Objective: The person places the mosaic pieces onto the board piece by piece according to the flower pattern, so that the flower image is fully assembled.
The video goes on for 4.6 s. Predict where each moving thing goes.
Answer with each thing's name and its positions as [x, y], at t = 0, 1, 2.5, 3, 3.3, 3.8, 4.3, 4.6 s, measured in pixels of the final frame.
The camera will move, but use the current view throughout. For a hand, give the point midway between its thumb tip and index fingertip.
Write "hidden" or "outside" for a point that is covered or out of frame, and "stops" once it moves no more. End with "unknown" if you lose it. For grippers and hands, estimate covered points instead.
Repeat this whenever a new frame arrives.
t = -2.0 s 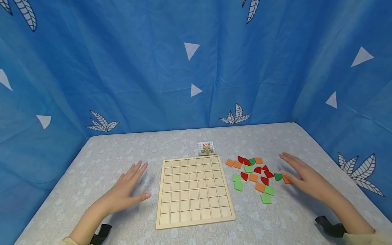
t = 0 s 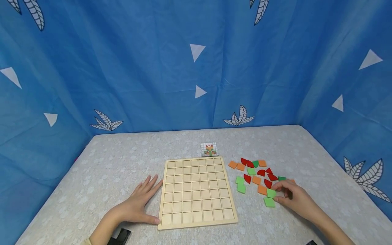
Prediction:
light green square tile: [271, 194] [271, 190] [211, 191] [201, 201] [198, 207] [197, 212] [198, 216] [197, 216]
right hand: [274, 197] [274, 191] [214, 191] [203, 200] [199, 206] [197, 212] stops

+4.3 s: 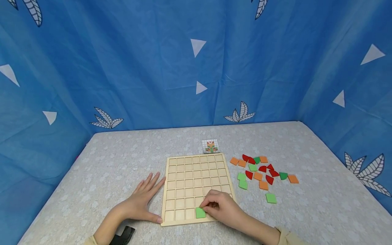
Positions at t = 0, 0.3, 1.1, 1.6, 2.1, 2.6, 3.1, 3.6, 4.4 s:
right hand: [201, 212] [200, 211] [237, 179] [244, 183] [240, 186] [239, 190] [240, 189] [241, 187] [238, 182]

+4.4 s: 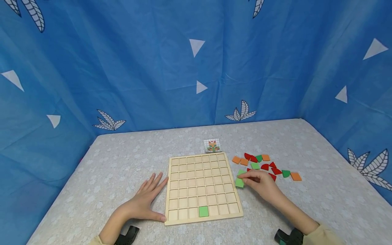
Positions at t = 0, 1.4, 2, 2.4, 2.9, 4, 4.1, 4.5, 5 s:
light green square tile: [239, 183] [203, 196] [202, 201] stops
right hand: [240, 181] [202, 194] [201, 199] [201, 200] [201, 200] [228, 177] [234, 175] [243, 172] [242, 176]

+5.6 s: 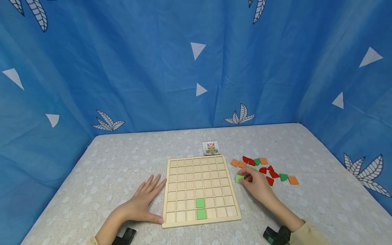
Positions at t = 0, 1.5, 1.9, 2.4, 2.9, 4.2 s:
light green square tile: [239, 178] [199, 188] [199, 192] stops
right hand: [239, 181] [201, 188] [199, 190] [199, 192] [199, 189] [269, 183]

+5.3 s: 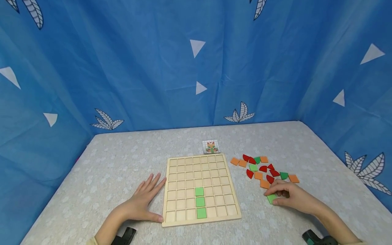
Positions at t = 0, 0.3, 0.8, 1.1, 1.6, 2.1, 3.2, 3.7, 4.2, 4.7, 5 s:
light green square tile: [272, 199] [273, 198] [260, 190] [230, 179] [206, 178] [186, 184] [181, 194] stops
right hand: [270, 201] [271, 201] [260, 188] [230, 178] [206, 176] [184, 182] [179, 193] [180, 190] [202, 174] [248, 159] [254, 162]

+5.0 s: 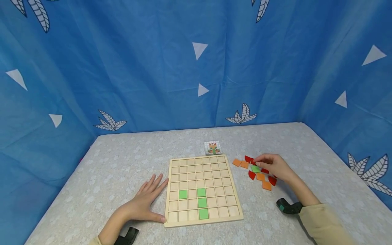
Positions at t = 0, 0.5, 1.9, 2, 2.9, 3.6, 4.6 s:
light green square tile: [256, 169] [255, 169] [255, 162] [254, 161] [220, 182] [220, 188] [220, 191]
right hand: [256, 163] [256, 168] [257, 161] [255, 159] [221, 180] [220, 187] [220, 186]

